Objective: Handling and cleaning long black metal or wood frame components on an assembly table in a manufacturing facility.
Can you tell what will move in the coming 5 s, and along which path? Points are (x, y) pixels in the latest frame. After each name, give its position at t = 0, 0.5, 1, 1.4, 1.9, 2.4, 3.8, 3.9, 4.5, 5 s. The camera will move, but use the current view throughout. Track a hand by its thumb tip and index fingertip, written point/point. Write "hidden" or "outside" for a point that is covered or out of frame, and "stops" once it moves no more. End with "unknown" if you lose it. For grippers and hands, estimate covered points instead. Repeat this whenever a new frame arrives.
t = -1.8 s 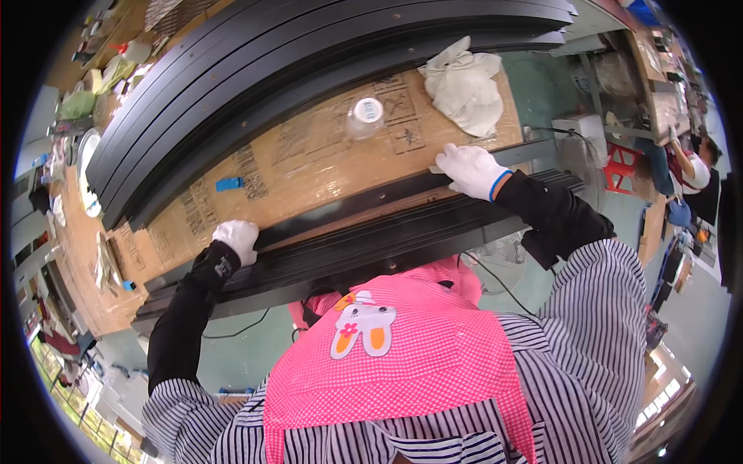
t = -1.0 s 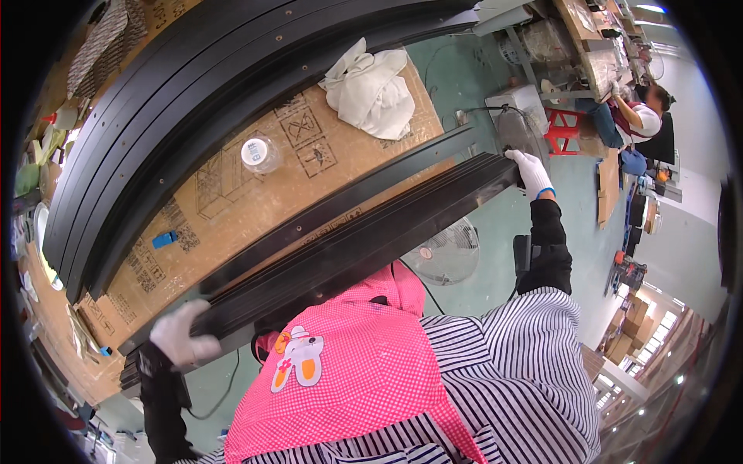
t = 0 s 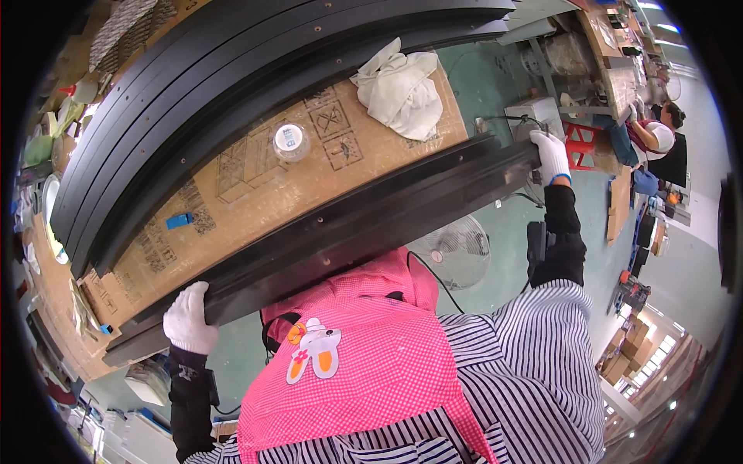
small black-handled blade: hidden hidden (529, 161) (423, 246) (403, 218) (391, 245) hidden hidden (398, 246) (397, 248)
bundle of long black strips: (326, 245) (321, 230) (313, 236) (311, 238) (313, 222) (316, 222) (330, 229) stops
bundle of long black strips: (335, 269) (335, 269) (335, 269) (347, 245) (341, 247) (334, 251) (277, 286) (275, 284) (248, 286) (281, 266)
left hand: (209, 317)/(203, 287) (222, 294)/(215, 266) (232, 299)/(215, 264) (291, 241)/(285, 215) (305, 228)/(300, 206) (314, 246)/(304, 206) (200, 335)/(209, 323) (198, 333)/(205, 323) (178, 331)/(185, 321) (169, 319)/(180, 313)
right hand: (535, 134)/(530, 132) (506, 128)/(505, 131) (539, 148)/(545, 144) (428, 231)/(425, 229) (402, 216)/(406, 213) (398, 222)/(392, 222) (398, 208)/(393, 224) (400, 207)/(396, 229) (404, 194)/(394, 211) (427, 205)/(422, 239)

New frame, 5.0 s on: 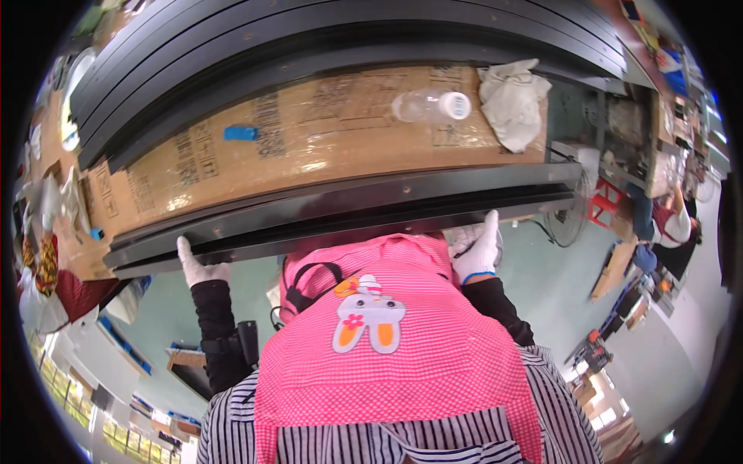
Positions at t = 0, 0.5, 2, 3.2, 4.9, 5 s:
bundle of long black strips: (371, 193) (371, 193) (379, 172) (386, 181) (307, 189) (312, 190)
bundle of long black strips: (374, 223) (395, 217) (396, 204) (432, 209) (280, 218) (284, 220)
left hand: (180, 238)/(194, 234) (290, 261)/(300, 235) (411, 201)/(411, 165) (411, 224)/(419, 163) (173, 243)/(178, 229) (177, 248)/(183, 233)
right hand: (496, 209)/(482, 238) (492, 206)/(466, 211) (573, 196)/(551, 176) (560, 193)/(534, 195) (213, 219)/(236, 191) (222, 227)/(240, 193)

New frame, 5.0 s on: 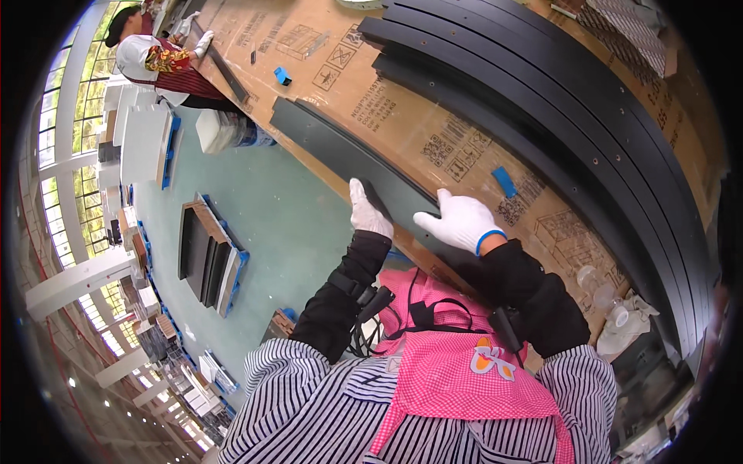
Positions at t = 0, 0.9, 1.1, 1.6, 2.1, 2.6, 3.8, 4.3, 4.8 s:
white cleaning cloth: (627, 326) (627, 326) (627, 326) (627, 326) (627, 326) (627, 326) (510, 427) (553, 329) (565, 339)
small black-handled blade: hidden hidden hidden (474, 317) (476, 264) (494, 281) stops
bundle of long black strips: (476, 249) (540, 285) (537, 286) (549, 288) (551, 257) (559, 236) stops
bundle of long black strips: (464, 261) (528, 292) (524, 292) (534, 294) (532, 263) (538, 242) stops
long black strip: hidden hidden hidden hidden hidden hidden (555, 294) (496, 350) (502, 343)
left hand: (353, 177)/(366, 170) (372, 170)/(352, 155) (408, 183)/(383, 158) (413, 176)/(389, 152) (426, 180)/(395, 151) (444, 182)/(410, 147) (490, 225)/(512, 224) (395, 287)/(409, 277) (407, 280)/(423, 270)
right hand: (422, 216)/(449, 206) (428, 178)/(453, 166) (467, 257)/(461, 241) (465, 320)/(453, 308) (470, 270)/(482, 268) (465, 296)/(477, 299) (496, 448)/(511, 443) (563, 343)/(575, 346) (567, 347)/(582, 351)

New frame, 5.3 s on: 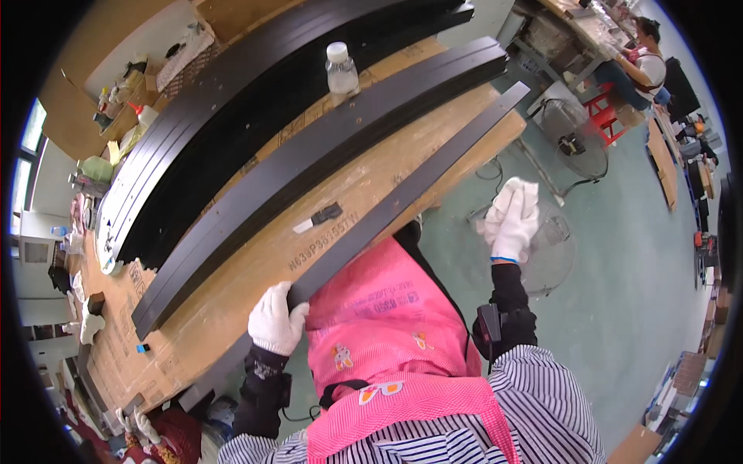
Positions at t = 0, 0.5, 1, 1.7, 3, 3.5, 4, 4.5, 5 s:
white cleaning cloth: (509, 209) (430, 165) (512, 122) (501, 124) (501, 132) (517, 132) (502, 128) (455, 169) (385, 220)
long black strip: (395, 203) (383, 220) (377, 231) (375, 229) (387, 220) (387, 229) (389, 216) (388, 210) (367, 236)
left hand: (303, 307)/(287, 285) (294, 299)/(282, 275) (295, 297)/(278, 276) (292, 297)/(277, 275) (300, 291)/(284, 270) (299, 296)/(284, 276) (299, 292)/(284, 270) (263, 326)/(241, 304) (298, 315)/(280, 297)
right hand: (498, 185)/(507, 182) (419, 162)/(433, 166) (499, 119)/(493, 109) (473, 136)/(479, 129) (502, 108)/(505, 107) (524, 98)/(525, 99) (500, 107)/(509, 106) (449, 153)/(454, 152) (367, 217)/(382, 213)

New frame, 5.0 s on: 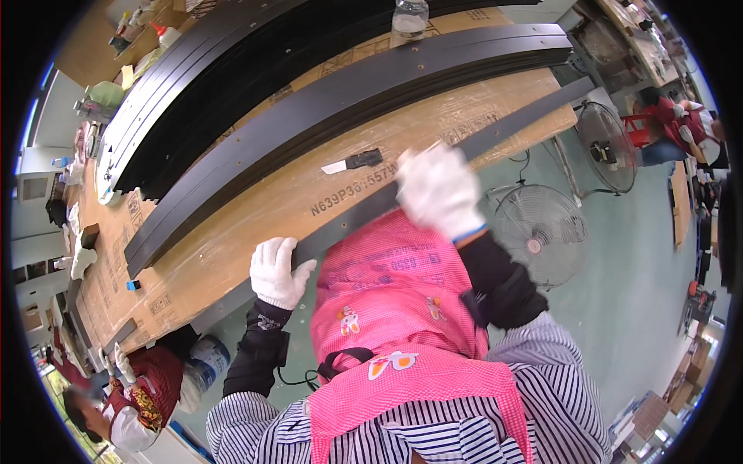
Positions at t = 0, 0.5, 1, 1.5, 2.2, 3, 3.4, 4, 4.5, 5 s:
white cleaning cloth: (427, 180) (420, 185) (360, 210) (284, 259) (239, 270) (244, 272) (231, 276) (224, 275) stops
long black strip: (401, 191) (393, 193) (391, 198) (381, 204) (355, 211) (325, 225) (322, 223) (308, 233) (300, 237) (302, 236)
left hand: (309, 264)/(294, 242) (313, 260)/(298, 232) (230, 306)/(208, 291) (223, 307)/(187, 283) (231, 286)/(192, 257) (224, 299)/(195, 267) (220, 298)/(202, 270) (219, 295)/(200, 267) stops
right hand: (408, 171)/(424, 171) (405, 178)/(411, 175) (341, 214)/(347, 213) (248, 291)/(247, 286) (204, 296)/(204, 294) (226, 295)/(221, 291) (219, 309)/(214, 307) (215, 310)/(208, 308) stops

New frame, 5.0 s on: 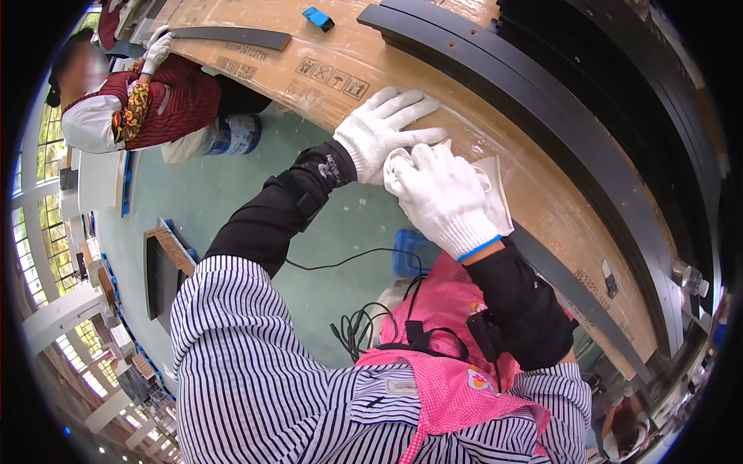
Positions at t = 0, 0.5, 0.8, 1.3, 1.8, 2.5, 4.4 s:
white cleaning cloth: (470, 188) (474, 194) (472, 187) (493, 197) (599, 338) (620, 323) (626, 367)
long black strip: (586, 303) (587, 303) (586, 303) (583, 303) (559, 280) (587, 298) (587, 298)
left hand: (413, 163)/(443, 133) (409, 165)/(437, 132) (411, 166)/(444, 132) (422, 160)/(446, 128) (387, 172)/(411, 113) (589, 430)/(595, 421) (685, 290)/(701, 248)
right hand: (404, 184)/(406, 171) (416, 194)/(416, 182) (412, 186)/(408, 172) (420, 174)/(422, 166) (602, 330)/(612, 325) (640, 314)/(639, 317) (641, 366)/(640, 367)

